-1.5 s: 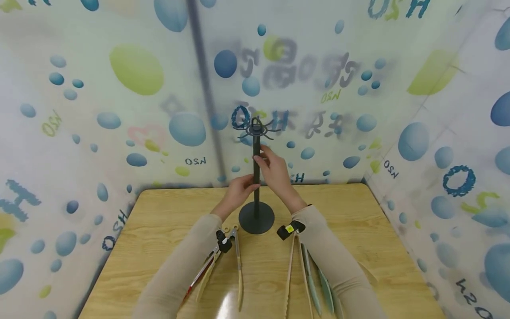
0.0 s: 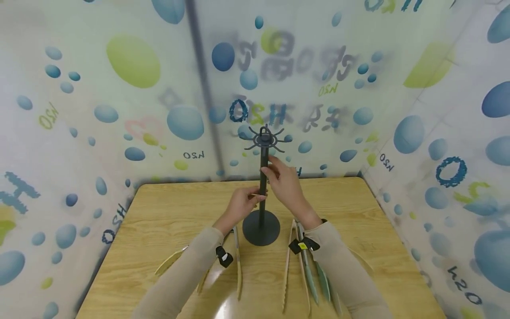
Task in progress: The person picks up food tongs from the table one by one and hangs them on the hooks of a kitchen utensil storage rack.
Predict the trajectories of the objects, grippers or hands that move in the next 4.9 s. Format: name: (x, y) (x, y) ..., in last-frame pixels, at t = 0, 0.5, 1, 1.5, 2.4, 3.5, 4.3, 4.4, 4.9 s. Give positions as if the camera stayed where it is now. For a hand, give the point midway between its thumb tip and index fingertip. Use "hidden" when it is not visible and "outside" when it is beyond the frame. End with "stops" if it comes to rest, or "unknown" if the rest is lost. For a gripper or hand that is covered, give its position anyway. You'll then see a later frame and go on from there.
small cream and steel tongs: (174, 259) (174, 259) (174, 259) (174, 259) (189, 254) (198, 212) (213, 191) (213, 190) (216, 187)
left hand: (262, 193) (262, 198) (217, 195) (194, 229) (195, 238) (200, 199) (212, 179) stops
right hand: (257, 162) (258, 168) (282, 156) (259, 157) (260, 158) (261, 157) (258, 158) stops

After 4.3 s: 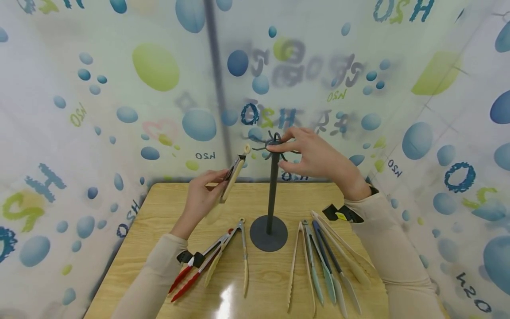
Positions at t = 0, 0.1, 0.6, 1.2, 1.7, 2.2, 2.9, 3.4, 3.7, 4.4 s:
small cream and steel tongs: (230, 181) (230, 180) (232, 179) (240, 178) (248, 178) (256, 177) (259, 179) (258, 179) (258, 180) (258, 173)
left hand: (224, 176) (224, 176) (226, 173) (232, 176) (239, 177) (245, 178) (248, 181) (248, 182) (248, 183) (238, 188)
right hand: (269, 157) (268, 158) (267, 159) (267, 159) (267, 159) (267, 158) (267, 157) (278, 150) stops

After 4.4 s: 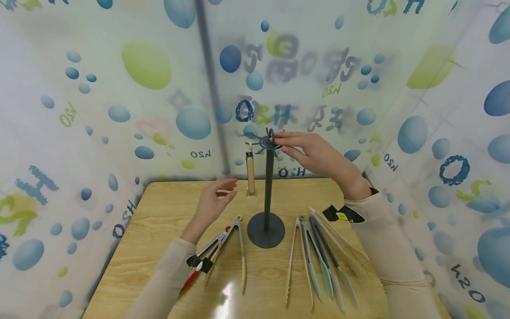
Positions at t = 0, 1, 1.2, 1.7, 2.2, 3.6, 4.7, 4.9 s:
red and steel tongs: (201, 262) (204, 257) (204, 257) (206, 252) (204, 247) (224, 187) (248, 186) (250, 185)
left hand: (233, 187) (205, 250) (205, 251) (202, 251) (202, 245) (220, 185) (239, 184) (241, 185)

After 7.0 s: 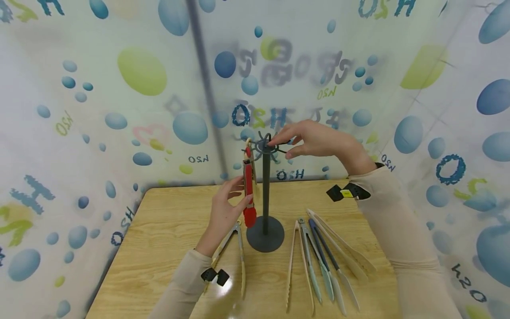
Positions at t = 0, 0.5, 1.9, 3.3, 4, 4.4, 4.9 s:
red and steel tongs: (249, 184) (250, 183) (255, 174) stops
left hand: (244, 186) (244, 185) (235, 185) (238, 238) (238, 246) (236, 247) (232, 231)

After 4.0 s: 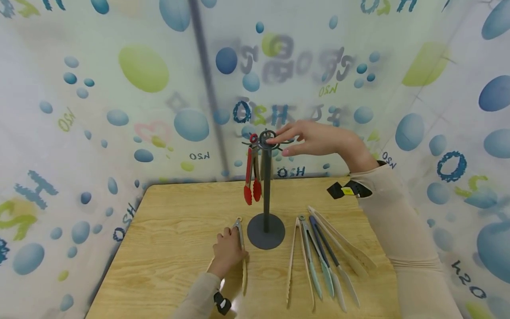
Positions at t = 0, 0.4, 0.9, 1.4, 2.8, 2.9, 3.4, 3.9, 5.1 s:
large cream and steel tongs: (235, 253) (236, 253) (234, 244) (223, 202) (236, 179) (237, 179) (241, 179) (245, 179) (251, 177)
left hand: (238, 242) (237, 243) (233, 228) (218, 197) (235, 175) (236, 175) (237, 176) (240, 176) (239, 167)

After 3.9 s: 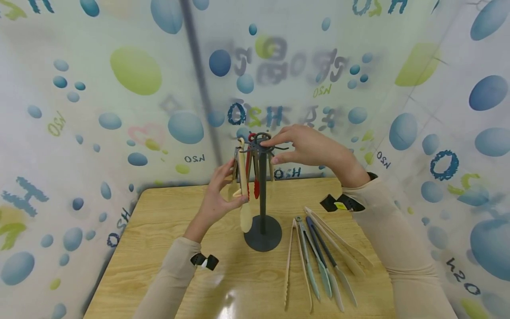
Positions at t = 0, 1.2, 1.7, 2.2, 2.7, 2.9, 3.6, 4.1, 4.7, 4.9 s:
left hand: (235, 178) (234, 169) (256, 146) (262, 147) stops
right hand: (263, 154) (263, 154) (263, 154) (263, 154) (264, 153) (265, 153) (315, 195) (320, 228) stops

